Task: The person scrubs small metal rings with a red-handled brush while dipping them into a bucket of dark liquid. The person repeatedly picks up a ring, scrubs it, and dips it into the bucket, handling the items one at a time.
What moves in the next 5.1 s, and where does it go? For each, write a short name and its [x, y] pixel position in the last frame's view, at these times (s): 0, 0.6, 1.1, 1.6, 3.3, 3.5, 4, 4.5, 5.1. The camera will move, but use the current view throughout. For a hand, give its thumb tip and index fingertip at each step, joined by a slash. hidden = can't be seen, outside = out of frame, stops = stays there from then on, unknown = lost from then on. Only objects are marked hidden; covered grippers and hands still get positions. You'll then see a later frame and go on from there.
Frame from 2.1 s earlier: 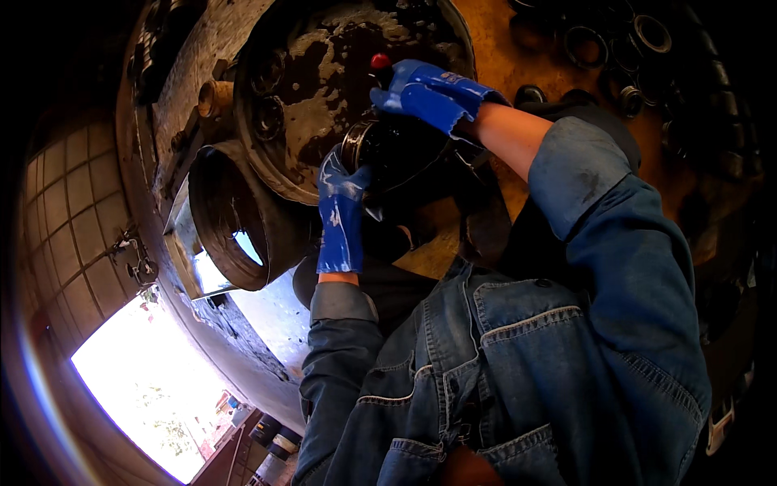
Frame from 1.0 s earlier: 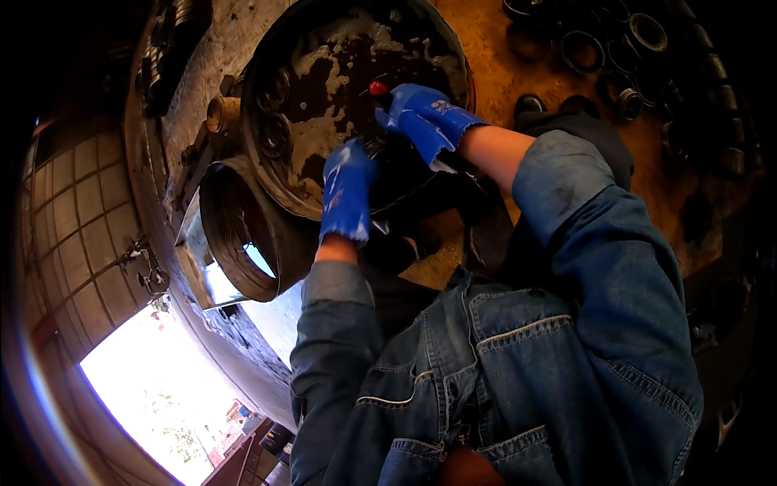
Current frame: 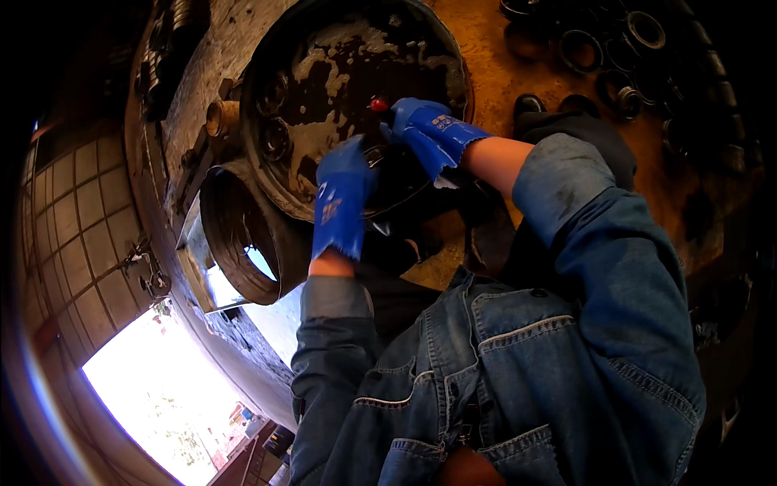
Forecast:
red-handled brush: [385, 115] [346, 140] [386, 114] [361, 106] [389, 124] [383, 122] [387, 119] [404, 71] [395, 85]
shiny metal ring: [381, 163] [364, 190] [379, 160] [371, 175] [356, 168] stops
left hand: [372, 155]/[362, 143] [373, 191]/[359, 179] [382, 160]/[362, 139] [367, 185]/[350, 175] [356, 177]/[334, 183] stops
right hand: [386, 124]/[401, 126] [347, 142]/[362, 151] [385, 122]/[400, 120] [357, 116]/[360, 121] [404, 132]/[400, 121] [393, 132]/[395, 120] [394, 131]/[403, 120] [398, 85]/[412, 74] [392, 100]/[406, 88]

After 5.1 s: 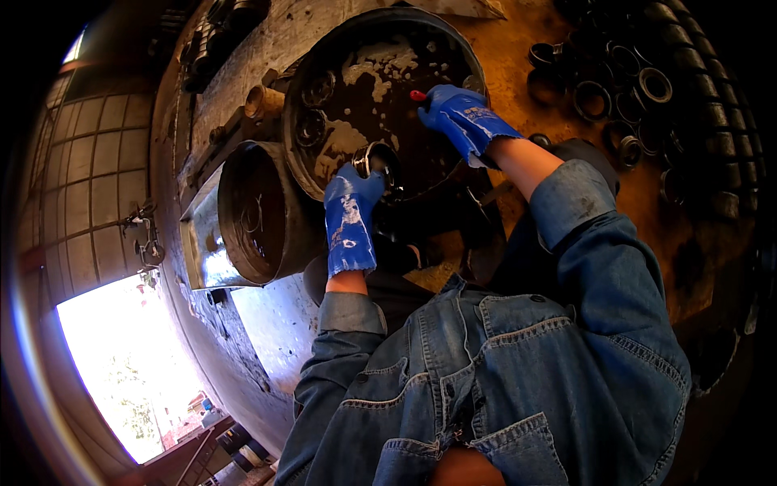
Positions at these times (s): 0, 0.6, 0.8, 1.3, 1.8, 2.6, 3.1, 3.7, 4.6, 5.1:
red-handled brush: [425, 102] [421, 109] [425, 107] [407, 142] [414, 136] [453, 80] [471, 64] [453, 70] [468, 63] [473, 52]
shiny metal ring: [378, 165] [375, 168] [377, 165] [380, 131] [611, 28] hidden hidden hidden hidden hidden
left hand: [376, 172]/[355, 172] [374, 172]/[355, 174] [375, 170]/[358, 170] [371, 131]/[356, 136] outside [419, 142]/[395, 110] [422, 130]/[419, 119] [433, 125]/[424, 111] [390, 66]/[393, 69] [426, 61]/[417, 51]
right hand: [421, 113]/[433, 107] [418, 121]/[431, 113] [421, 119]/[433, 112] [427, 156]/[423, 146] [432, 155]/[428, 147] [442, 86]/[455, 90] [452, 65]/[459, 66] [438, 73]/[444, 75] [446, 60]/[451, 59] [451, 52]/[455, 49]

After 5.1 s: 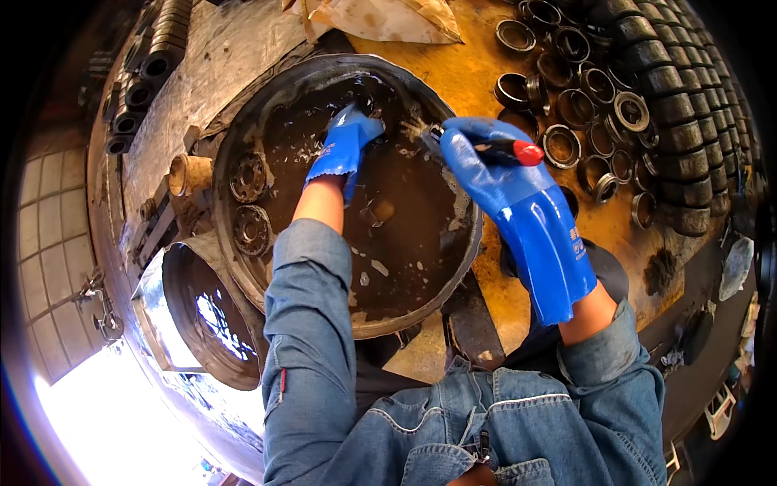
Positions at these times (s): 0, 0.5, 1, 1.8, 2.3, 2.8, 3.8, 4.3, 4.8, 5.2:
red-handled brush: [476, 142] [499, 129] [494, 134] [473, 132] [486, 128] [479, 128] [404, 215] [374, 269] [404, 222] [361, 268]
grooved metal ring: hidden hidden hidden hidden hidden [347, 162] [365, 256] [358, 284] [366, 265] [349, 278]
left hand: [382, 116]/[368, 100] [372, 142]/[368, 138] [394, 173]/[397, 163] [397, 167]/[395, 165] [388, 177]/[387, 178] [330, 202]/[321, 179] [367, 274]/[338, 240] [375, 290]/[360, 269] [360, 289]/[344, 270] [355, 292]/[340, 270]
right hand: [447, 145]/[447, 132] [473, 144]/[470, 135] [472, 150]/[470, 143] [461, 155]/[460, 152] [471, 158]/[467, 158] [467, 148]/[465, 152] [397, 235]/[407, 221] [356, 290]/[370, 274] [393, 233]/[406, 216] [347, 291]/[353, 274]

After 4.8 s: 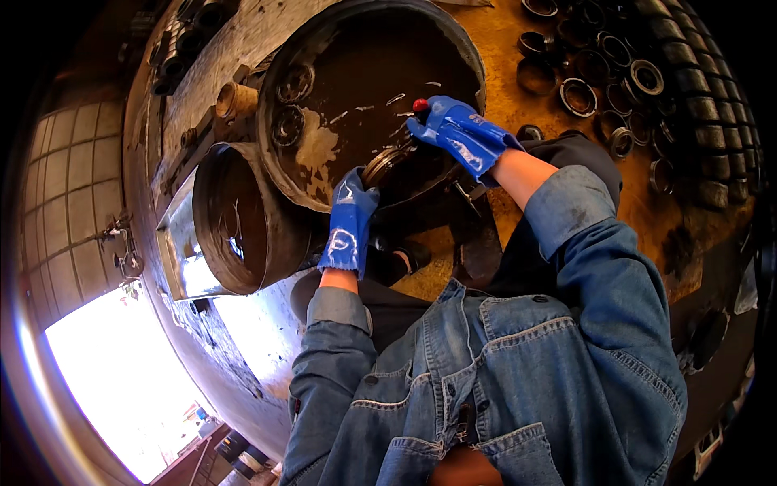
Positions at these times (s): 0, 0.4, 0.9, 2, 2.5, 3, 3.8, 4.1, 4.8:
red-handled brush: [420, 119] [376, 139] [377, 141] [394, 127] [383, 129] [395, 125] [405, 117] [390, 132] [407, 109]
grooved metal ring: [385, 166] [367, 181] [369, 182] [371, 161] [376, 175] [383, 163] [385, 167] stops
left hand: [375, 187]/[363, 170] [372, 193]/[360, 174] [376, 192]/[371, 172] [386, 159]/[379, 147] [386, 178]/[383, 170] [385, 182]/[375, 164] [389, 184]/[374, 156] [386, 176]/[376, 156] [379, 181]/[372, 165]
right hand: [408, 124]/[423, 117] [360, 152]/[369, 149] [368, 145]/[378, 145] [397, 136]/[407, 135] [373, 135]/[382, 132] [378, 138]/[386, 134] [385, 127]/[399, 125] [374, 138]/[390, 139] [390, 120]/[407, 121]

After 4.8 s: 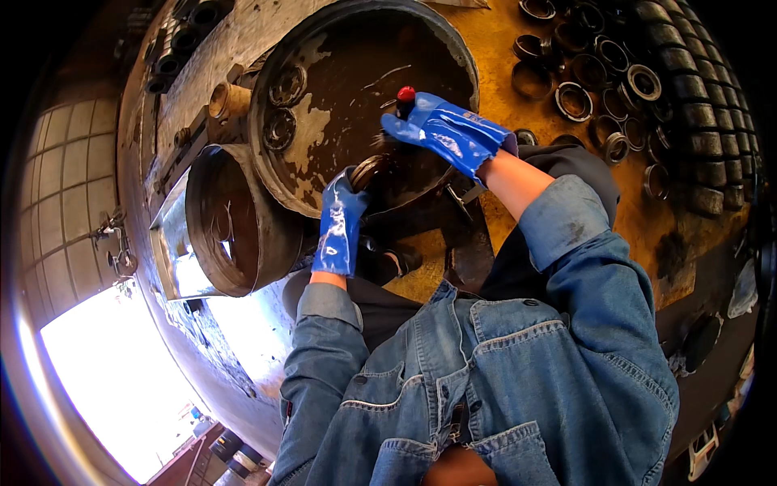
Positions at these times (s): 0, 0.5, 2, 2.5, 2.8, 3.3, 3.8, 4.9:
red-handled brush: [399, 114] [400, 123] [386, 121] [393, 120] [396, 134] [388, 141] [410, 121] [401, 128]
right hand: [382, 126]/[399, 127] [387, 129]/[398, 128] [371, 132]/[387, 134] [372, 134]/[387, 134] [383, 139]/[394, 138] [377, 147]/[393, 149] [407, 133]/[417, 129] [384, 138]/[393, 135]

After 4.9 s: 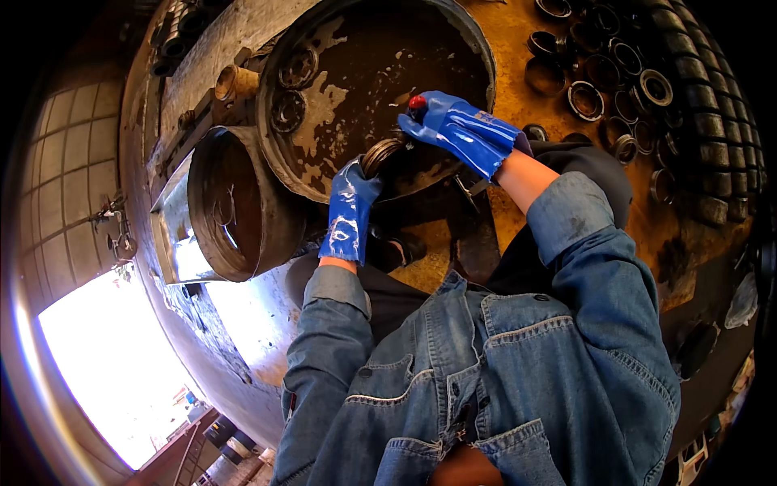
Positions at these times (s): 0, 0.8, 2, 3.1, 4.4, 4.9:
red-handled brush: [415, 114] [416, 116] [400, 113] [377, 134] [412, 113] [401, 101]
grooved metal ring: [384, 157] [396, 149] [381, 158] [376, 178] [387, 157] [378, 163]
left hand: [382, 172]/[372, 156] [397, 153]/[384, 136] [377, 178]/[368, 165] [382, 174]/[374, 158] stops
right hand: [398, 123]/[407, 121] [419, 122]/[430, 119] [382, 122]/[396, 125] [362, 145]/[370, 141] [406, 124]/[421, 121] [389, 114]/[399, 113]

